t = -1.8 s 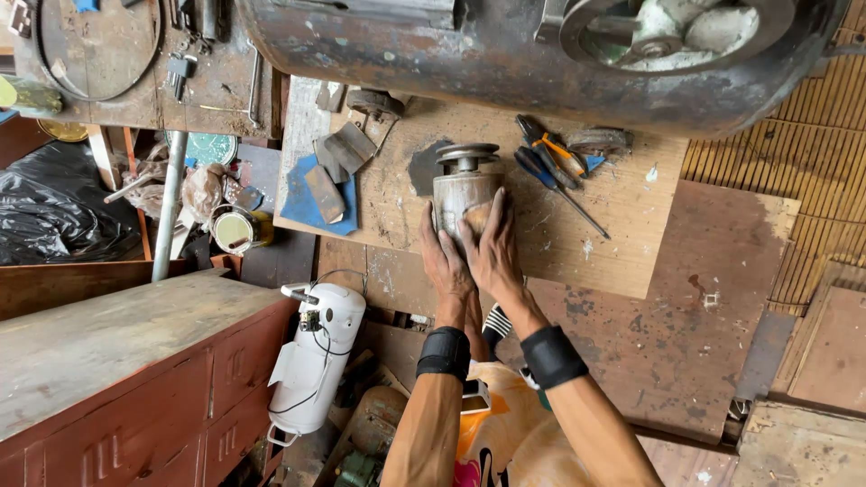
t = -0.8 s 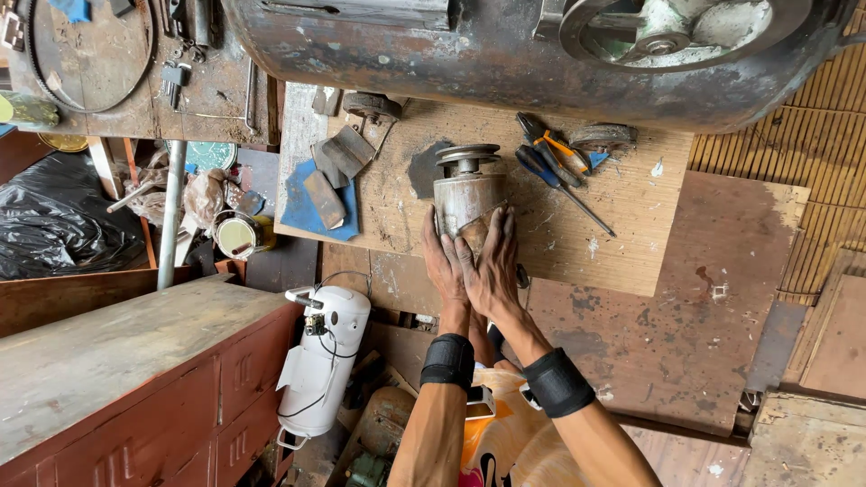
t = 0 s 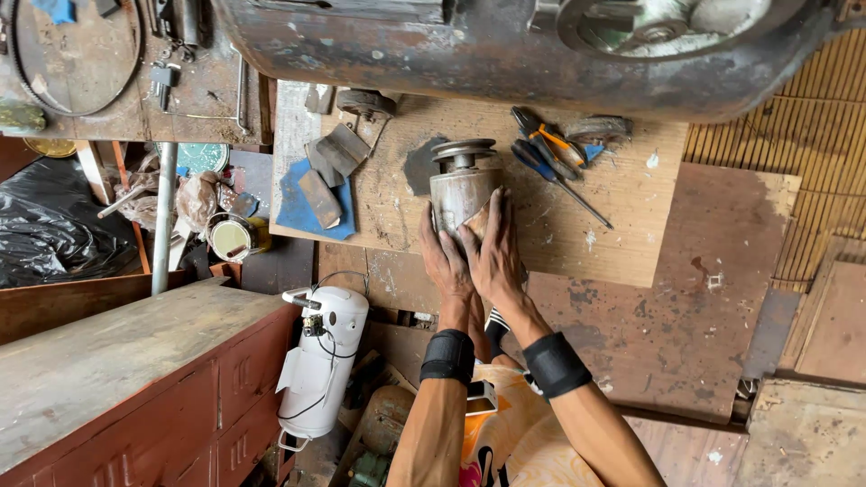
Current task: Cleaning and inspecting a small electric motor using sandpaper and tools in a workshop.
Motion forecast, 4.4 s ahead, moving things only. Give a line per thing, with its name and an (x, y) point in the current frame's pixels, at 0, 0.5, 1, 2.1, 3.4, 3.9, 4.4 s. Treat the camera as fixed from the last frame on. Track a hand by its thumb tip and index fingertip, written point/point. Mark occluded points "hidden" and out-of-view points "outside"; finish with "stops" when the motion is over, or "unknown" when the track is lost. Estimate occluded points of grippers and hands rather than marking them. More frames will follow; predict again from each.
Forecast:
worn brown sandpaper sheet: (478, 221) (479, 189) hidden hidden hidden hidden hidden
right hand: (462, 230)/(502, 191) (458, 200)/(502, 160) (478, 241)/(482, 205) (467, 228)/(475, 190) (476, 239)/(483, 205) (478, 233)/(486, 198) (476, 238)/(478, 203)

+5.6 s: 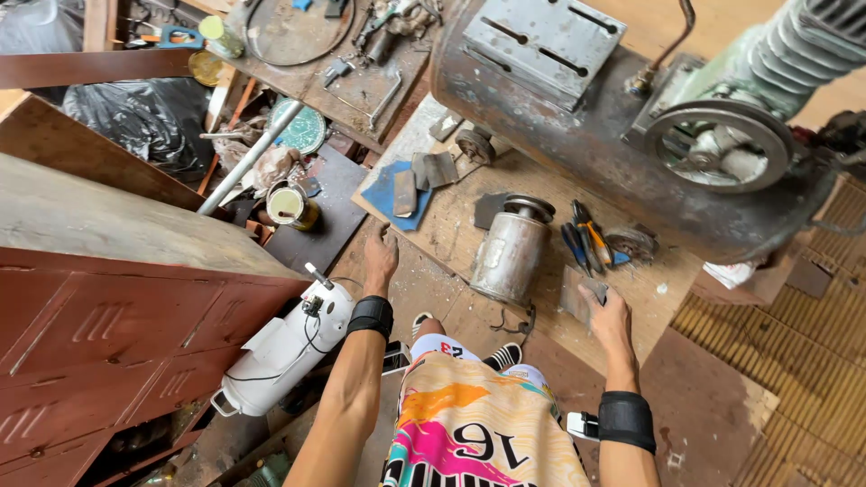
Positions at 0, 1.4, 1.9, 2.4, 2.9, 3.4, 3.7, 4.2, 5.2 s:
worn brown sandpaper sheet: (580, 294) hidden hidden (468, 182) (461, 197) stops
folded blue sandpaper piece: (300, 4) (300, 4) outside outside (416, 133) (496, 216) (473, 291) (551, 285) (523, 338)
left hand: (391, 231)/(386, 220) (336, 63)/(323, 47) (331, 55)/(325, 46) (354, 66)/(346, 61) (449, 194)/(445, 177) (374, 291)/(372, 283) (329, 389)/(326, 386) (308, 382)/(308, 376) (503, 359)/(491, 339)

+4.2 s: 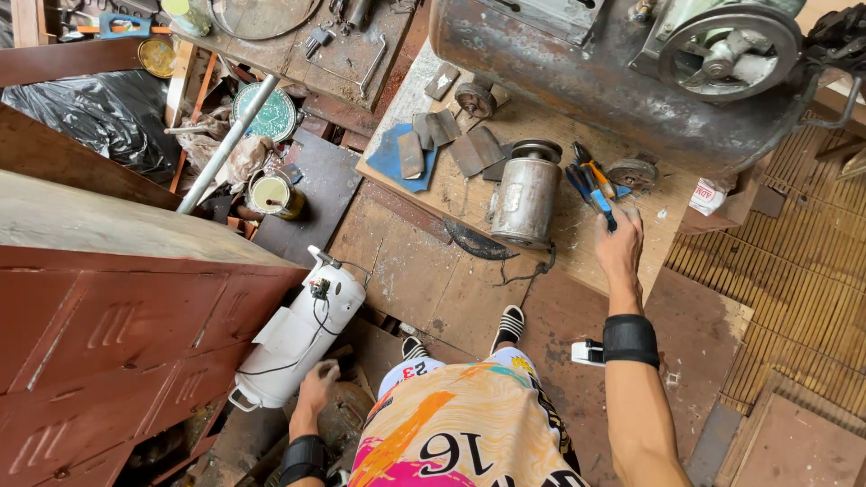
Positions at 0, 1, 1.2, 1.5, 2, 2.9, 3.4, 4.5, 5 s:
folded blue sandpaper piece: (602, 204) (541, 281) (585, 255) (600, 243) (624, 230) (595, 192) (607, 229) hidden hidden
blue-handled screwdriver: (583, 188) (583, 188) (583, 188) (583, 188) (593, 204) (587, 173) (593, 184) (288, 30) outside
orange-handled pliers: (591, 169) (591, 169) (591, 169) (591, 169) (591, 169) (594, 160) (589, 177) (311, 70) (319, 42)
left hand: (340, 368)/(337, 363) (543, 303)/(524, 289) (543, 286)/(526, 284) (531, 293)/(521, 292) (601, 289)/(593, 286) (600, 262)/(593, 260) (601, 207)/(591, 209) (316, 82)/(297, 78) (326, 59)/(301, 42)
right hand: (600, 216)/(607, 203) (560, 285)/(554, 273) (584, 266)/(584, 253) (599, 250)/(604, 239) (613, 237)/(623, 222) (587, 203)/(600, 193) (596, 226)/(602, 211) unknown

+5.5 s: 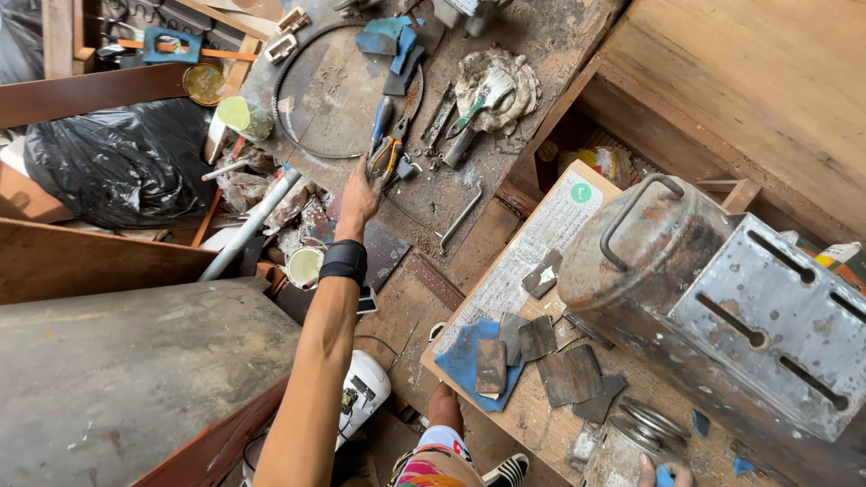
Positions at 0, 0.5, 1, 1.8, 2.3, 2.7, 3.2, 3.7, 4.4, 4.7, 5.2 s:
small electric motor with pulley: (632, 452) (632, 452) (632, 452) outside outside outside outside outside (635, 485) (654, 468) (670, 479)
folded blue sandpaper piece: (664, 476) (654, 470) outside (733, 446) (667, 462) (682, 401) (669, 478) (622, 456) outside outside outside
orange-handled pliers: (391, 149) (388, 169) stops
left hand: (381, 178)/(364, 151) (459, 315)/(446, 286) outside/(583, 484) outside/(587, 485) outside/(555, 481) outside/(545, 486) outside outside outside/(557, 471) outside outside
right hand: (647, 452)/(660, 472) (644, 463)/(659, 454) outside (724, 464)/(730, 445) (668, 478)/(685, 463) (676, 424)/(681, 402) outside/(680, 483) (621, 474)/(623, 457) outside outside outside

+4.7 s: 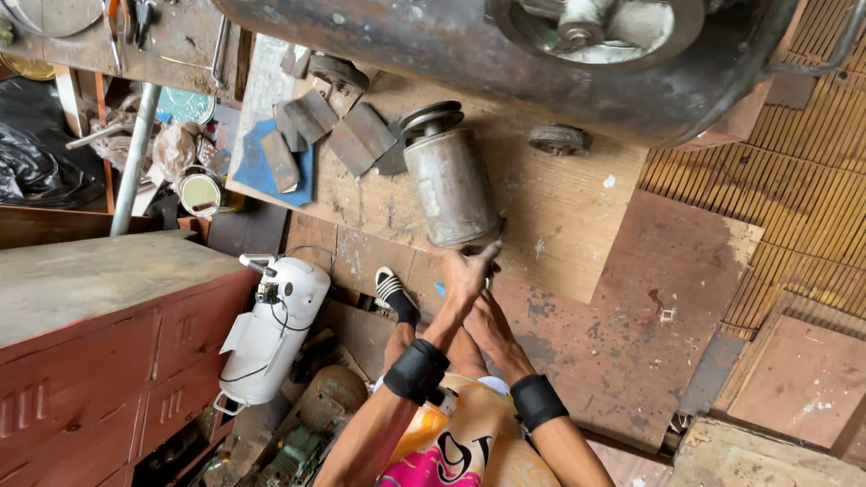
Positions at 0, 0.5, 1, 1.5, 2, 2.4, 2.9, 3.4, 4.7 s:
small electric motor with pulley: (451, 183) (481, 193) stops
worn brown sandpaper sheet: (361, 138) (361, 138) (361, 138) (361, 138) (380, 141) (376, 158) (297, 168) (280, 142) (326, 127)
folded blue sandpaper piece: (442, 288) (555, 305) (469, 255) (370, 239) (419, 216) (412, 220) (382, 190) (375, 153) (377, 168)
dark grey sandpaper piece: (394, 153) (394, 153) (394, 153) (394, 153) (394, 153) (394, 153) (394, 153) (379, 122) (367, 158)
creased grey sandpaper: (306, 119) (306, 119) (306, 119) (306, 119) (306, 119) (306, 119) (306, 119) (306, 119) (331, 127)
left hand: (497, 247)/(478, 256) (541, 279)/(480, 255) (374, 280)/(380, 267) (328, 271)/(333, 260) (379, 172)/(374, 122) (372, 164)/(373, 142) (306, 181)/(284, 176) (315, 170)/(264, 139) (341, 148)/(305, 131)
right hand: (461, 307)/(463, 283) (550, 307)/(552, 297) (466, 263)/(473, 256) (374, 247)/(376, 234) (420, 228)/(421, 215) (413, 233)/(413, 221) (383, 202)/(386, 194) (369, 162)/(380, 153) (375, 184)/(388, 171)

